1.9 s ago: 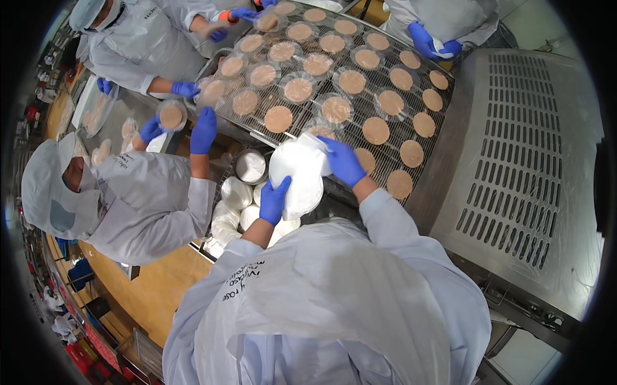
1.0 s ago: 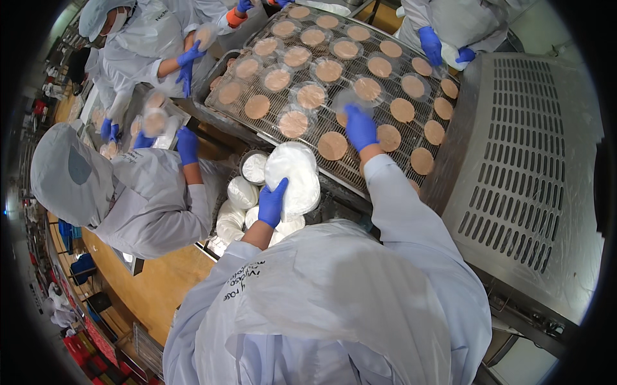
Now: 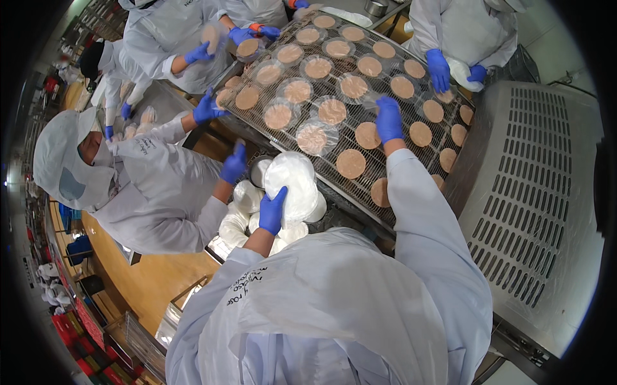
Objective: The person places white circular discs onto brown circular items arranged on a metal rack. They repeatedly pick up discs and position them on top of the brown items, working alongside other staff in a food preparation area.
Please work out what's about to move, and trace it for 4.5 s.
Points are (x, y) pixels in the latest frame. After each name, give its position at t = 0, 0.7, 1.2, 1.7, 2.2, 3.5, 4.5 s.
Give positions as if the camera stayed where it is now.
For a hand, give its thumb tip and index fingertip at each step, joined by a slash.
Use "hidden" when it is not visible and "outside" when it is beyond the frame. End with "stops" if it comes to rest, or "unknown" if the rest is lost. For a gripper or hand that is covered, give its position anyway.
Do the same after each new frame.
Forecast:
stack of white round plastic sheets: (291, 186) (297, 178) (312, 179) (308, 175) (309, 178) (338, 196) (332, 190)
translucent round plastic sheet: (378, 103) (356, 74) (356, 74) (356, 74) (356, 74) (356, 74) hidden
translucent round plastic sheet: hidden (330, 112) (339, 99) (339, 99) (339, 99) (339, 99) hidden
translucent round plastic sheet: hidden hidden (397, 100) (375, 86) stops
translucent round plastic sheet: hidden hidden hidden (380, 128) (400, 106) stops
translucent round plastic sheet: hidden hidden hidden hidden hidden (423, 119) (372, 105)
left hand: (286, 189)/(284, 184) (291, 177)/(290, 171) (304, 177)/(299, 172) (298, 175)/(296, 171) (302, 178)/(299, 174) (332, 197)/(327, 188) (321, 194)/(318, 188)
right hand: (374, 108)/(372, 102) (338, 132)/(336, 123) (394, 99)/(391, 94) (384, 120)/(380, 112) (360, 134)/(360, 130) (432, 119)/(430, 111) (390, 145)/(387, 138)

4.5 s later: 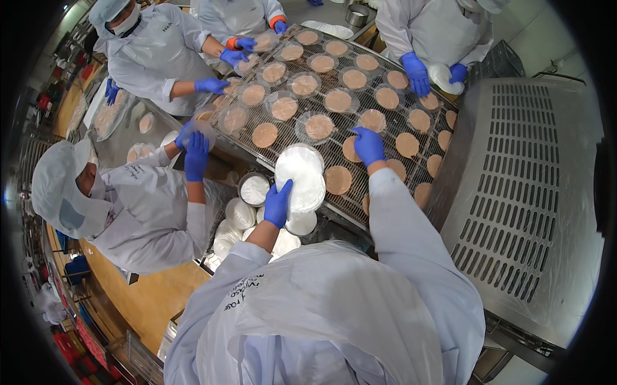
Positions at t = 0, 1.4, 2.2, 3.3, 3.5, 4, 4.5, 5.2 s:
stack of white round plastic sheets: (301, 179) (294, 178) (256, 141) (293, 175) (287, 184) (290, 190) (293, 184) (301, 182)
translucent round plastic sheet: (369, 122) (247, 85) (247, 85) (247, 85) (247, 85) (247, 85) hidden hidden
translucent round plastic sheet: hidden (349, 142) (277, 100) stops
translucent round plastic sheet: hidden hidden hidden (376, 105) (353, 118) (259, 72) stops
translucent round plastic sheet: hidden hidden hidden hidden hidden (278, 177) (371, 124) (290, 85)
left hand: (289, 182)/(289, 179) (284, 178)/(282, 174) (245, 141)/(247, 143) (283, 177)/(283, 173) (276, 186)/(277, 182) (279, 188)/(279, 184) (283, 184)/(282, 181) (290, 184)/(289, 180)
right hand: (358, 137)/(355, 131) (354, 147)/(355, 143) (302, 69)/(300, 65) (383, 106)/(380, 100) (352, 133)/(349, 125) (323, 151)/(326, 154) (367, 129)/(366, 124) (392, 121)/(391, 116)

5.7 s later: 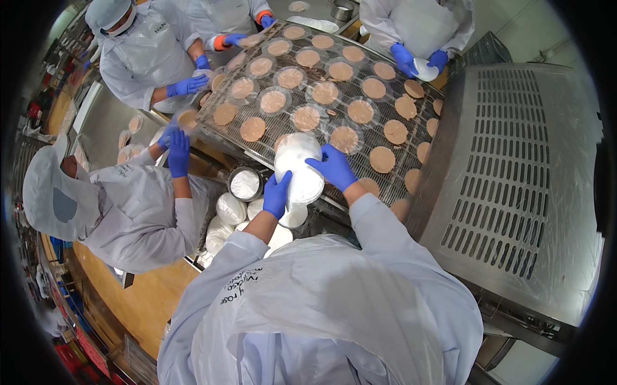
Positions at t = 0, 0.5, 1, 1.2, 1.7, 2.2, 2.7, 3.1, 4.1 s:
stack of white round plastic sheets: (299, 171) (293, 175) (307, 184) (286, 174) (308, 178) (305, 191) (317, 191) (317, 179) (312, 174)
translucent round plastic sheet: hidden (384, 113) (339, 106) (339, 106) (339, 106) (339, 106) (339, 106) (339, 106) hidden
translucent round plastic sheet: hidden hidden (306, 154) (336, 131) (358, 149) (356, 139) stops
translucent round plastic sheet: hidden hidden hidden hidden hidden hidden (321, 167) (388, 119) (318, 81)
left hand: (290, 173)/(289, 170) (284, 178)/(283, 175) (300, 181)/(299, 178) (277, 174)/(278, 171) (300, 179)/(301, 175) (297, 189)/(297, 185) (311, 186)/(312, 183) (308, 178)/(309, 175) (299, 178)/(299, 174)
right hand: (319, 156)/(317, 156) (385, 117)/(385, 115) (319, 164)/(324, 158) (350, 130)/(349, 129) (346, 155)/(348, 150) (349, 158)/(343, 148) (334, 175)/(332, 168) (384, 122)/(384, 115) (370, 146)/(368, 141)

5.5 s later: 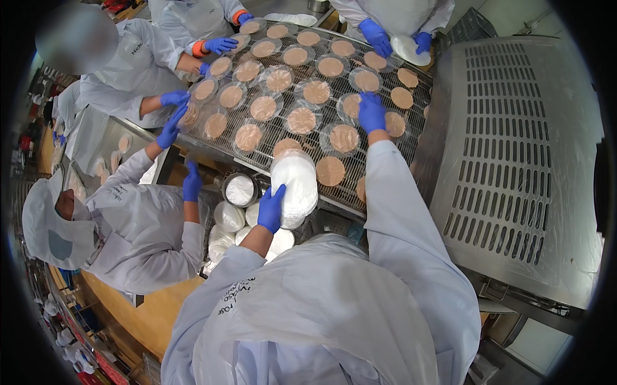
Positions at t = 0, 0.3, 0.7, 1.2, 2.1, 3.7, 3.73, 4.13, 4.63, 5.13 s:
stack of white round plastic sheets: (294, 186) (291, 190) (322, 200) (317, 204) (307, 189) (302, 187) (306, 185) (303, 182) (293, 190) (272, 184)
translucent round plastic sheet: hidden hidden (328, 181) (377, 186) (286, 151) (286, 151) (286, 151) (286, 151) (286, 151) hidden
translucent round plastic sheet: hidden hidden hidden hidden (355, 142) (300, 123) stops
translucent round plastic sheet: hidden hidden hidden hidden hidden (381, 133) (384, 136) (346, 135) stops
translucent round plastic sheet: hidden hidden hidden hidden hidden hidden hidden (356, 147) (336, 143) (336, 143)
left hand: (283, 186)/(283, 182) (282, 192)/(282, 187) (311, 198)/(310, 194) (307, 207)/(306, 200) (299, 190)/(298, 183) (295, 188)/(295, 184) (294, 188)/(295, 184) (293, 184)/(292, 181) (284, 192)/(284, 188) (264, 185)/(266, 183)
right hand: (364, 106)/(361, 100) (354, 136)/(355, 131) (337, 182)/(336, 172) (375, 197)/(374, 185) (354, 148)/(353, 142) (381, 126)/(382, 122) (377, 128)/(378, 126) (365, 143)/(366, 140) (367, 152)/(371, 147) (303, 153)/(300, 147)

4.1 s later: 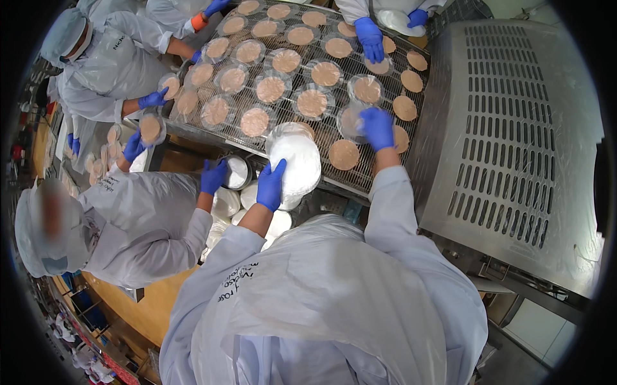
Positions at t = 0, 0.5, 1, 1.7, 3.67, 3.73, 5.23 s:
stack of white round plastic sheets: (295, 162) (284, 171) (261, 166) (247, 131) (268, 154) (269, 153) (272, 151)
translucent round plastic sheet: (354, 122) (331, 119) (331, 119) (331, 119) hidden hidden hidden
translucent round plastic sheet: hidden hidden hidden (283, 40) (260, 54) (260, 54) hidden
translucent round plastic sheet: hidden hidden hidden hidden (331, 70) (330, 73) (255, 47)
left hand: (284, 165)/(284, 161) (274, 174)/(274, 170) (252, 167)/(254, 165) (236, 131)/(239, 131) (254, 158)/(258, 153) (255, 157)/(258, 152) (260, 154)/(262, 150)
right hand: (364, 118)/(364, 115) (366, 128)/(370, 123) (294, 130)/(291, 124) (278, 58)/(279, 52) (347, 75)/(345, 69) (340, 91)/(336, 84) (331, 96)/(327, 95)

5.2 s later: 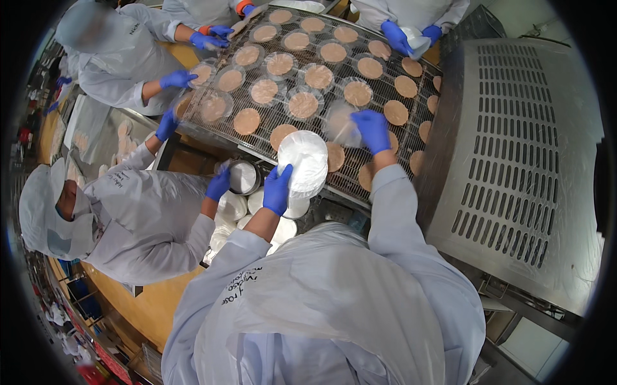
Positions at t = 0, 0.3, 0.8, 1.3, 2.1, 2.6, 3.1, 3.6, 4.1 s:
stack of white round plastic sheets: (303, 165) (307, 166) (320, 164) (314, 171) (298, 179) (303, 169) (305, 175) (290, 190) (309, 188)
translucent round plastic sheet: (342, 123) (398, 111) (280, 77) stops
translucent round plastic sheet: hidden hidden (334, 145) (411, 122) (324, 94) stops
translucent round plastic sheet: hidden hidden hidden hidden (356, 132) (389, 111) (373, 101) (353, 99) (345, 92)
translucent round plastic sheet: hidden hidden hidden hidden hidden (378, 141) (354, 144) stops
left hand: (291, 167)/(292, 162) (293, 169)/(293, 165) (309, 169)/(308, 164) (301, 176)/(302, 172) (286, 183)/(287, 177) (290, 173)/(291, 168) (294, 179)/(294, 174) (279, 191)/(281, 185) (300, 193)/(298, 182)
right hand: (362, 118)/(359, 116) (388, 111)/(388, 107) (336, 143)/(335, 138) (397, 120)/(396, 111) (377, 128)/(374, 124) (373, 141)/(372, 135) (373, 107)/(375, 98) (352, 113)/(347, 100) (344, 165)/(345, 153)

